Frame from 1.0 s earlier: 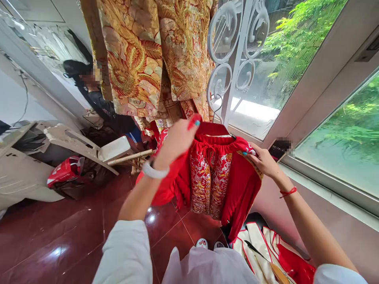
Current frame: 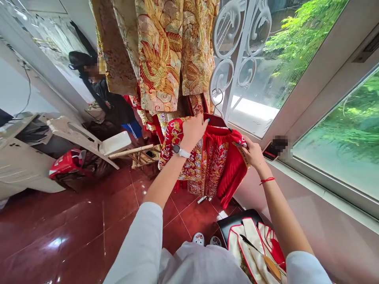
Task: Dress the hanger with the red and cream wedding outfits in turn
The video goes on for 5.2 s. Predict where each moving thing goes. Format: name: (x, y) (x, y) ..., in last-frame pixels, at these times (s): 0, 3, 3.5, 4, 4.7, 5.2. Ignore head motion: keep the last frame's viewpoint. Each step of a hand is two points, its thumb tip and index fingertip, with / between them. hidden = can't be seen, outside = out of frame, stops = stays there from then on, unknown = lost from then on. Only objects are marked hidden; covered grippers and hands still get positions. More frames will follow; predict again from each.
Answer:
red embroidered jacket: (191, 156) (198, 165) (202, 168) (206, 166) (207, 160) (219, 163)
left hand: (206, 121)/(201, 119) (192, 137)/(182, 139) (195, 137)/(182, 138) (198, 141)/(187, 141) (194, 136)/(192, 130) (192, 137)/(189, 132)

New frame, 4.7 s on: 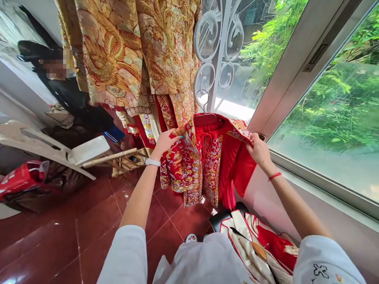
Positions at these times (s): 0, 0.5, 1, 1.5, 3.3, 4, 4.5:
red embroidered jacket: (195, 159) (207, 160) (200, 160) (196, 156) (205, 150) (203, 156) (202, 157)
left hand: (181, 136)/(179, 131) (179, 138)/(176, 133) (160, 136)/(161, 135) (159, 150)/(158, 144) unknown
right hand: (247, 144)/(246, 140) (214, 157)/(213, 147) (237, 134)/(237, 130) (242, 121)/(241, 119) (206, 223)/(207, 218) (208, 231)/(207, 224) (211, 235)/(209, 229)

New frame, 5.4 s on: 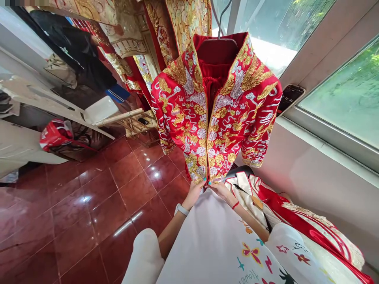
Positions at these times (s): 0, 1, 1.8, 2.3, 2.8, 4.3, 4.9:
left hand: (207, 180)/(205, 171) (206, 181)/(203, 174) (207, 183)/(205, 178) (207, 179)/(206, 175) (205, 179)/(203, 179) (207, 152)/(208, 152) (205, 148)/(205, 149)

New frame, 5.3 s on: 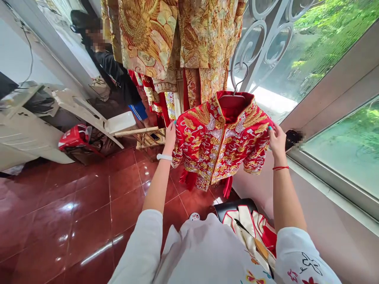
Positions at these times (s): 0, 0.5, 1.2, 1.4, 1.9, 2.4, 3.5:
left hand: (176, 124)/(177, 125) (166, 119)/(171, 121) (197, 165)/(184, 157) (195, 160)/(186, 152) (191, 159)/(188, 156) (188, 161)/(186, 161) (262, 119)/(262, 118)
right hand: (269, 127)/(270, 124) (277, 118)/(273, 120) (229, 159)/(230, 150) (216, 165)/(209, 157) (236, 163)/(237, 158) (234, 159)/(234, 154) (264, 152)/(269, 147)

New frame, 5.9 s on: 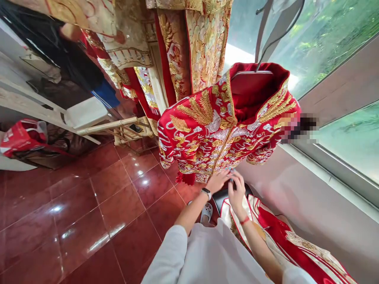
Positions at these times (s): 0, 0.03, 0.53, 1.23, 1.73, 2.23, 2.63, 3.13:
red embroidered jacket: (224, 134) (224, 132) (214, 136) stops
wooden hanger with black arms: (258, 230) (258, 230) (258, 226) (238, 187) (256, 199) (263, 165) (282, 68) (248, 92)
left hand: (218, 181)/(225, 173) (216, 178)/(223, 169) (204, 195)/(207, 184) (201, 199)/(205, 186) (185, 198)/(192, 191) (183, 166)/(188, 159) (184, 92)/(189, 89) (167, 117)/(174, 112)
right hand: (232, 183)/(228, 179) (235, 192)/(230, 188) (252, 229)/(252, 224) (248, 195)/(239, 184) (288, 162)/(273, 154) (301, 116)/(281, 113) outside (275, 21)/(270, 13)

